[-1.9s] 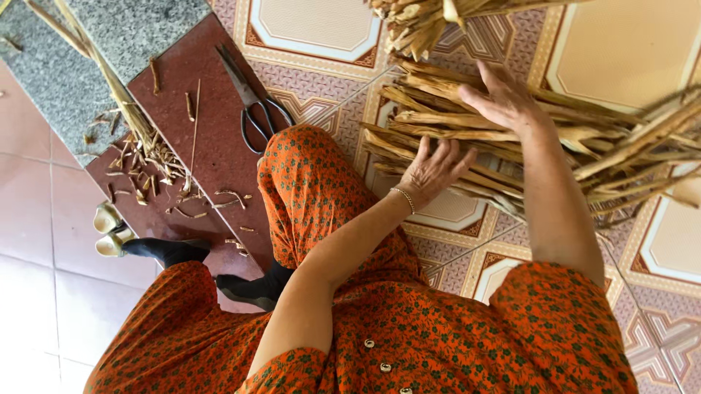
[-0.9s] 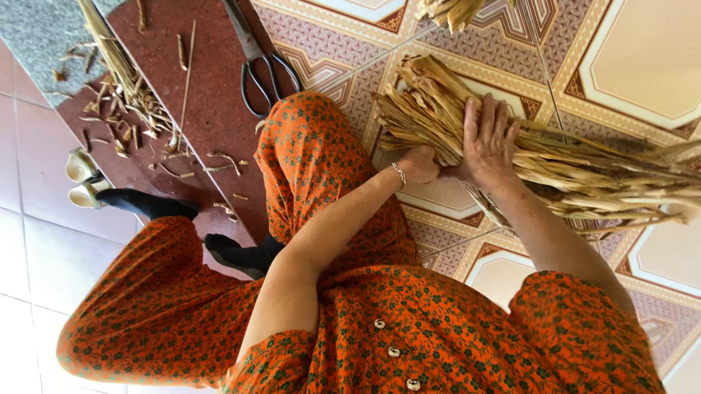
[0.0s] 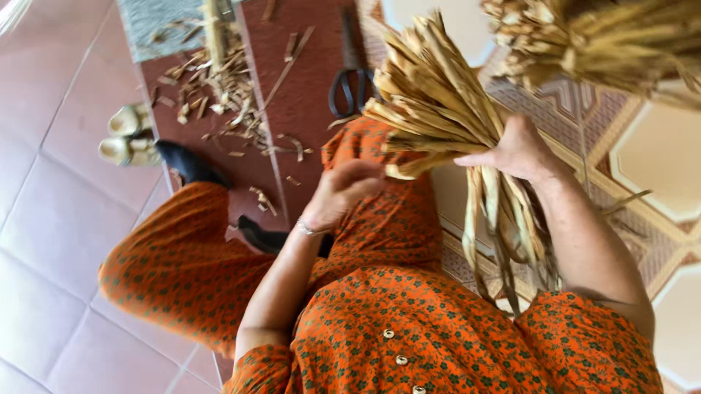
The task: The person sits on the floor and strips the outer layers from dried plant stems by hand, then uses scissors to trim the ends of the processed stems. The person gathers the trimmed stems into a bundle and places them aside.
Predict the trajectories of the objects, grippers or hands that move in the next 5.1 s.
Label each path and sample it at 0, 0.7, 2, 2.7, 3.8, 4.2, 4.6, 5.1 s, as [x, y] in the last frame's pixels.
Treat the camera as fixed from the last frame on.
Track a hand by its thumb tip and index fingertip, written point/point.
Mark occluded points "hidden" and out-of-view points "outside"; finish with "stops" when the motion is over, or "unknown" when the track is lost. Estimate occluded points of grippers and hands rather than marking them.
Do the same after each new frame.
large bundle of dried brown stems: [493, 148] [407, 129] [402, 141] [421, 102] [443, 143] [432, 158] [414, 156] [397, 162]
single flat dried brown stem: hidden hidden [59, 262] [107, 215] [357, 157] [392, 154] [393, 142] [384, 140]
left hand: [373, 181]/[379, 172] [346, 145]/[359, 156] outside [113, 199]/[111, 194] [365, 159]/[375, 155] [403, 174]/[406, 154] [396, 141]/[389, 130] [385, 148]/[391, 132]
right hand: [461, 163]/[476, 115] [365, 136]/[383, 72] [356, 162]/[370, 79] [396, 107]/[397, 51] [426, 152]/[433, 96] [401, 145]/[432, 104] [409, 149]/[412, 110] [391, 146]/[393, 138]

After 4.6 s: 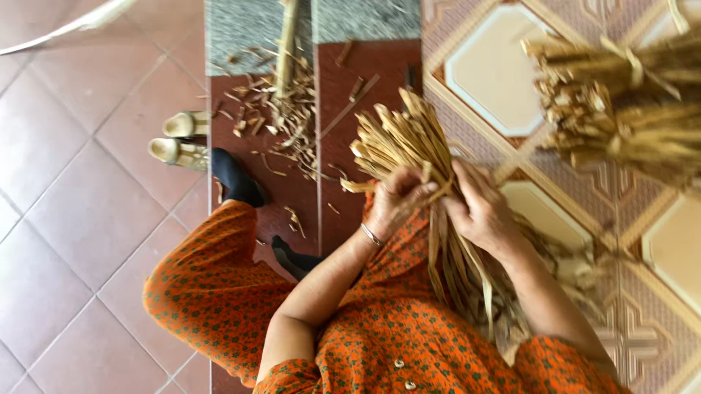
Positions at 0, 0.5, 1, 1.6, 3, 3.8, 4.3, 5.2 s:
large bundle of dried brown stems: [451, 202] [434, 207] [425, 218] [425, 199] [437, 205] [480, 209] [568, 207] [694, 125]
tied bundle of dried brown stems: [646, 68] [646, 68] [646, 68] [646, 68] [646, 68] [646, 68] [646, 68] outside
single flat dried brown stem: [433, 186] [426, 184] [440, 201] [446, 213] [431, 187] [447, 173] [502, 179] [654, 97]
left hand: [435, 185]/[430, 174] [428, 191]/[435, 177] [427, 208]/[425, 189] [437, 219]/[442, 203] [426, 232]/[422, 220] [392, 151]/[374, 93] [387, 158]/[378, 123] [374, 152]/[378, 140]
right hand: [447, 196]/[459, 161] [432, 189]/[436, 183] [440, 189]/[439, 185] [457, 186]/[461, 174] [446, 151]/[456, 153] [431, 241]/[478, 171] [564, 201]/[544, 206] [663, 134]/[696, 65]

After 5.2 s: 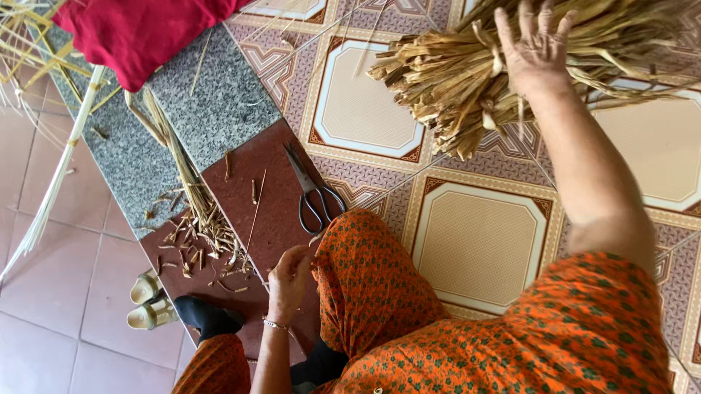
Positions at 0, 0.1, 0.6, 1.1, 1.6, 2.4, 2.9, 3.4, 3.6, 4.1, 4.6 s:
large bundle of dried brown stems: [531, 60] [523, 62] [543, 73] [518, 140] [543, 150] stops
tied bundle of dried brown stems: [504, 112] [504, 112] [520, 125] [495, 176] [479, 218] hidden hidden hidden hidden hidden hidden
tied bundle of dried brown stems: [495, 33] [502, 29] [533, 14] [487, 71] [507, 85] stops
black-handled scissors: [310, 189] [310, 189] [310, 189] [310, 189] [328, 215] [299, 191] [376, 69] [360, 122] [366, 124] [381, 125] [381, 125]
single flat dried brown stem: [491, 55] [494, 58] [505, 72] [488, 148] [512, 154] stops
left hand: [307, 260]/[305, 248] [310, 260]/[306, 247] [306, 264]/[302, 253] [306, 263]/[304, 255] [358, 243]/[337, 235] [303, 201]/[301, 191] [369, 94]/[367, 85] [357, 147]/[359, 138] [356, 141]/[354, 143] [324, 63]/[291, 46] [342, 86]/[320, 68]
right hand: [521, 77]/[492, 19] [488, 116]/[442, 64] [427, 118]/[408, 114] [410, 195]/[398, 187] [315, 249]/[316, 237] [310, 195]/[312, 192] [356, 150]/[355, 149] [350, 152]/[351, 151] [345, 160]/[346, 157] stops

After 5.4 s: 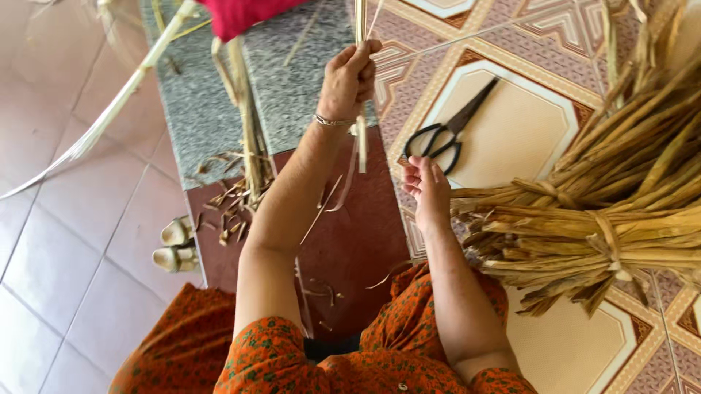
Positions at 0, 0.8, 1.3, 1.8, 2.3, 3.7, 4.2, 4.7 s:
bunch of thin pale strips: [361, 44] [289, 241] [297, 257] [264, 271] [283, 251] [464, 256] [449, 266] [445, 275]
left hand: [363, 48]/[376, 54] [319, 204]/[320, 177] [343, 245]/[346, 232] [312, 240]/[315, 229] [312, 238]/[320, 236] [357, 265]/[363, 262] [344, 246]/[375, 241] [356, 259]/[363, 249]
right hand: [426, 160]/[410, 162] [367, 283]/[355, 285] [376, 299]/[362, 292] [395, 333]/[386, 333] [460, 307]/[457, 303] [465, 222]/[455, 220] [428, 240]/[428, 238] [409, 254]/[411, 248]

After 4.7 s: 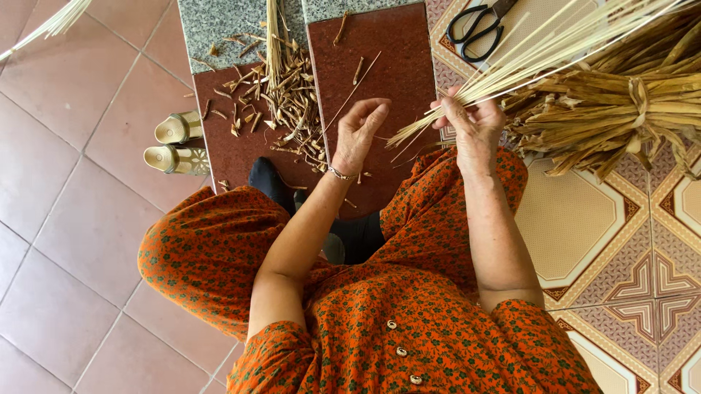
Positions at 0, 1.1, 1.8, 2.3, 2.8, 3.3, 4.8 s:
bunch of thin pale strips: [515, 71] [525, 73] [499, 74] [504, 74] [488, 71] [473, 72] [465, 69]
single thin pale stick: [353, 92] [353, 92] [353, 92] [353, 92] [353, 92] [353, 92] [397, 119]
left hand: [383, 107]/[390, 102] [379, 125]/[380, 128] [396, 133]/[396, 135] [356, 99]/[385, 100] [358, 106]/[377, 107] [400, 138]/[400, 139] [376, 150]/[380, 147]
right hand: [447, 99]/[450, 92] [476, 89]/[476, 90] [445, 99]/[446, 95] [441, 100]/[449, 89] [414, 113]/[414, 108] [410, 117]/[413, 111] [429, 95]/[425, 91]

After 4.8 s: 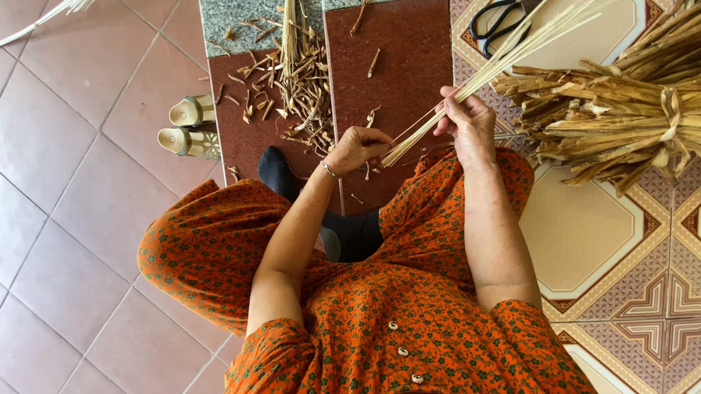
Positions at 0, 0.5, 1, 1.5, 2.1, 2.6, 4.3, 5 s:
bunch of thin pale strips: [487, 74] [492, 42] [461, 4] outside [443, 19] [448, 29] outside [441, 2]
thick bundle of pale straw strips: [289, 33] [289, 33] [289, 33] [289, 33] [289, 33] [275, 20] outside [365, 2]
left hand: [388, 149]/[392, 146] [360, 110]/[361, 111] outside [338, 0]/outside [373, 111]/[377, 105] [290, 73]/[286, 71] outside [397, 102]/[407, 101]
right hand: [448, 97]/[444, 93] [457, 52]/[453, 57] [425, 29]/[423, 38] [416, 39]/[412, 41] [412, 47]/[410, 49] [424, 42]/[424, 43] [456, 21]/[454, 29] [419, 62]/[413, 48]

